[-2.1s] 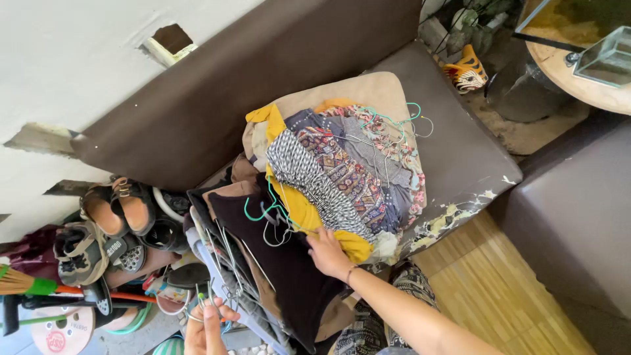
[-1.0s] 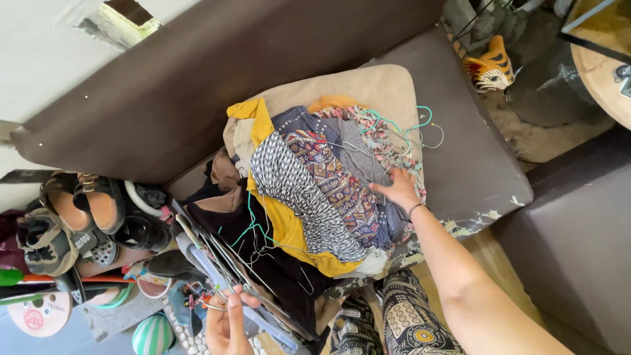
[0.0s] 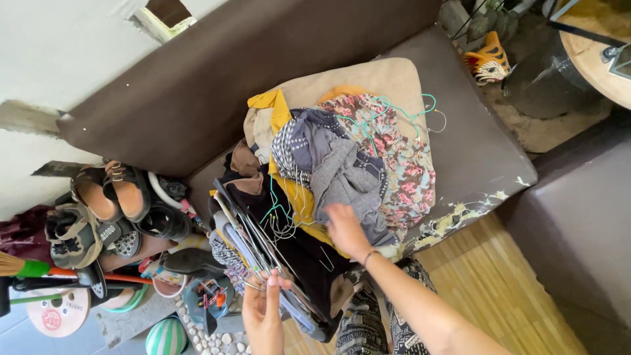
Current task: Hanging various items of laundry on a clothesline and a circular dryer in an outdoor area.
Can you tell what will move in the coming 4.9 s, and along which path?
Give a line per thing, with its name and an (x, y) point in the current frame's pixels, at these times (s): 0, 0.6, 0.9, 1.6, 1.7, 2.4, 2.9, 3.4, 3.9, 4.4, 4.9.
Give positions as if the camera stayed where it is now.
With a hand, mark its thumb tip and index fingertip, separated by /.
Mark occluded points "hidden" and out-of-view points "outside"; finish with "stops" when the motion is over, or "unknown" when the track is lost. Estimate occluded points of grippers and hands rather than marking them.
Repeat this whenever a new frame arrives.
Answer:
bunch of clothes on hangers: (268, 258) (263, 253) (269, 252) (275, 236) (280, 231) (283, 227) (273, 250) (249, 315) (235, 321) outside outside
navy and floral shorts on hangers: (380, 168) (380, 168) (380, 168) (373, 164) (374, 163) (361, 157) (347, 167) (342, 193) (391, 98) (389, 286) (370, 241)
gray garment on wire hanger: (345, 187) (330, 178) (332, 205) stops
black garment on wire hanger: (298, 256) (295, 252) (300, 254) (317, 239) hidden hidden hidden hidden hidden outside outside
left hand: (273, 281)/(275, 274) (271, 275)/(271, 269) (274, 271)/(274, 265) (305, 244)/(301, 239) (316, 232)/(312, 229) (337, 216)/(329, 215) (317, 251)/(311, 247) (250, 301)/(255, 294) (213, 300)/(224, 291) outside unknown
right hand: (330, 225)/(326, 210) (343, 208)/(339, 190) (327, 247)/(314, 218) (414, 163)/(424, 151) (413, 159)/(421, 148) (370, 167)/(370, 153) (361, 191)/(361, 187) (360, 147)/(359, 154) (469, 38)/(471, 81) (436, 120)/(444, 156) (369, 98)/(402, 132)

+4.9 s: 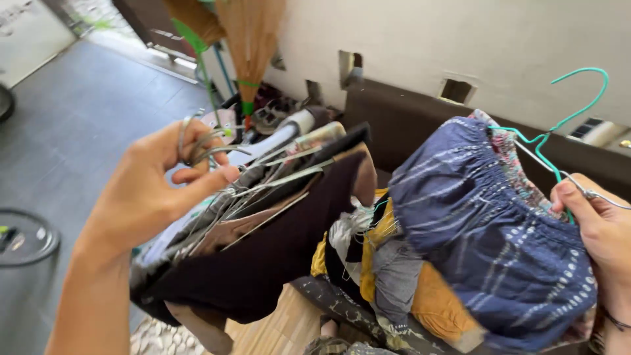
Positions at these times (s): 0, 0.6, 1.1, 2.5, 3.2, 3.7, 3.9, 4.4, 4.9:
bunch of clothes on hangers: (261, 227) (215, 337) (68, 327) outside (75, 353) (70, 346) (65, 334) outside (5, 253)
navy and floral shorts on hangers: (493, 232) (416, 221) (273, 215) (137, 307) (108, 320) (94, 318) (86, 309) outside hidden
black garment on wire hanger: (271, 251) outside hidden hidden hidden hidden hidden hidden hidden
left hand: (234, 170)/(222, 162) (129, 250)/(127, 257) outside (14, 308)/outside (41, 297)/outside (20, 295)/(0, 269) outside outside outside
right hand: (563, 184)/(557, 213) (425, 158)/(424, 178) (284, 180)/(282, 179) (108, 262)/(90, 257) (119, 258)/(73, 247) (113, 255)/(73, 262) (109, 244)/(75, 248) (20, 213)/outside outside

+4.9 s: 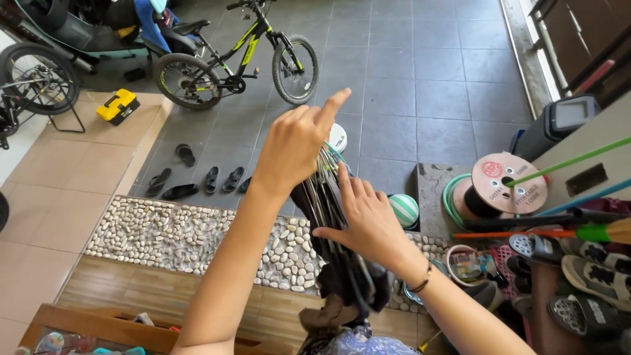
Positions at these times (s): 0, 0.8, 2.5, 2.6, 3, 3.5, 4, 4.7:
bunch of clothes on hangers: (343, 247) (255, 180) outside outside outside outside (318, 280) (337, 169)
black garment on wire hanger: hidden (250, 194) outside outside outside outside (333, 308) (362, 203)
left hand: (317, 129)/(344, 86) (212, 101)/(210, 91) unknown
right hand: (312, 235)/(344, 161) (246, 152)/(246, 138) (185, 332)/(179, 280) (194, 337)/(189, 283) (223, 343)/(230, 293) (259, 300)/(256, 254) (322, 211)/(301, 188) (357, 163)/(351, 149)

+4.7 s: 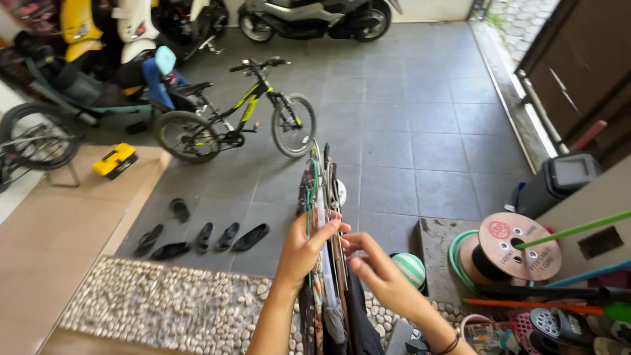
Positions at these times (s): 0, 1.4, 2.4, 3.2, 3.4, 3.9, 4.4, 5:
bunch of clothes on hangers: (327, 266) (389, 75) outside outside outside outside outside outside
navy and floral shorts on hangers: (310, 276) (377, 76) outside outside outside outside outside outside
black garment on wire hanger: (357, 311) (423, 83) hidden hidden hidden hidden hidden hidden
left hand: (334, 221)/(336, 217) (399, 50)/(404, 54) outside outside outside outside outside outside
right hand: (349, 259)/(343, 240) (433, 62)/(428, 61) outside outside outside outside outside outside

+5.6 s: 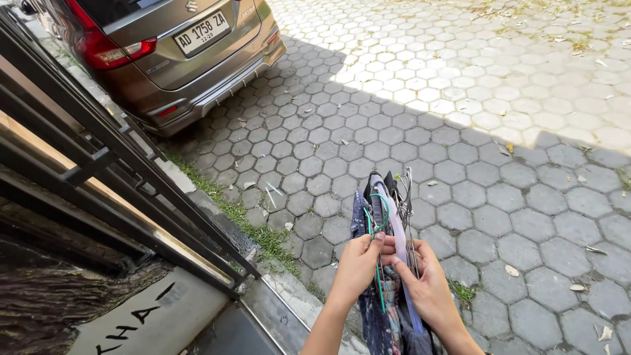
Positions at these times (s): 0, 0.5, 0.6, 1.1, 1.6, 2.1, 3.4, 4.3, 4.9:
bunch of clothes on hangers: (389, 276) (369, 264) (360, 264) (357, 255) (425, 234) (490, 244) (379, 254) (545, 313) (518, 305)
navy and floral shorts on hangers: (375, 291) (355, 291) (346, 292) (335, 279) (397, 249) (420, 246) (326, 237) (495, 287) (485, 300)
left hand: (380, 232)/(393, 244) (356, 213)/(371, 222) (347, 210)/(361, 217) (336, 191)/(357, 200) (395, 181)/(409, 198) (444, 182)/(454, 198) (376, 166)/(388, 180) (586, 227)/(606, 250) (563, 239)/(580, 260)
right hand: (393, 260)/(395, 246) (370, 237)/(373, 224) (361, 233)/(363, 221) (368, 214)/(367, 201) (430, 205)/(430, 195) (500, 215)/(505, 206) (417, 220)/(425, 212) (606, 280)/(621, 277) (561, 280)/(578, 263)

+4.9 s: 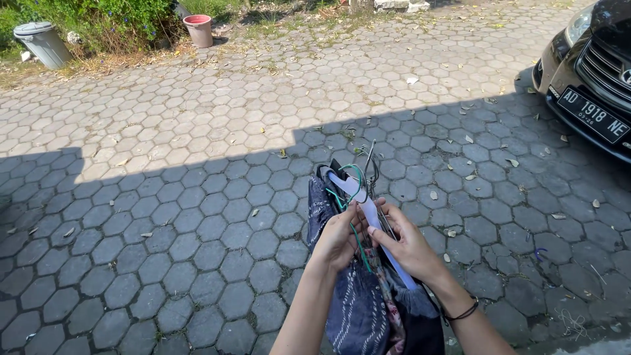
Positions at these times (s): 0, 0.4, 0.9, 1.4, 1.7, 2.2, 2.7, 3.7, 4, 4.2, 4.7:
bunch of clothes on hangers: (367, 266) (345, 275) (309, 293) (274, 338) (261, 352) (268, 316) (315, 225) (316, 99) (320, 68) (322, 48) (330, 23)
navy and floral shorts on hangers: (350, 281) (320, 286) (287, 307) outside outside (243, 336) (298, 238) (299, 96) (311, 69) (316, 48) (322, 20)
black garment on wire hanger: hidden hidden hidden hidden hidden outside (363, 261) (355, 122) (352, 89) (350, 56) (361, 21)
left hand: (352, 201)/(368, 206) (332, 214)/(351, 210) (322, 249)/(322, 245) (283, 284)/(286, 275) (273, 294)/(272, 279) (273, 261)/(275, 243) (315, 173)/(318, 169) (332, 71)/(332, 70) (329, 46)/(329, 47) (327, 31)/(326, 32) (333, 8)/(334, 10)
right hand: (371, 230)/(369, 211) (347, 242)/(340, 221) (327, 269)/(314, 257) (300, 349)/(298, 313) outside/(284, 323) (304, 319)/(293, 292) (368, 270)/(350, 224) (367, 119)/(366, 111) (369, 80)/(370, 75) (368, 51)/(368, 47) (382, 9)/(383, 8)

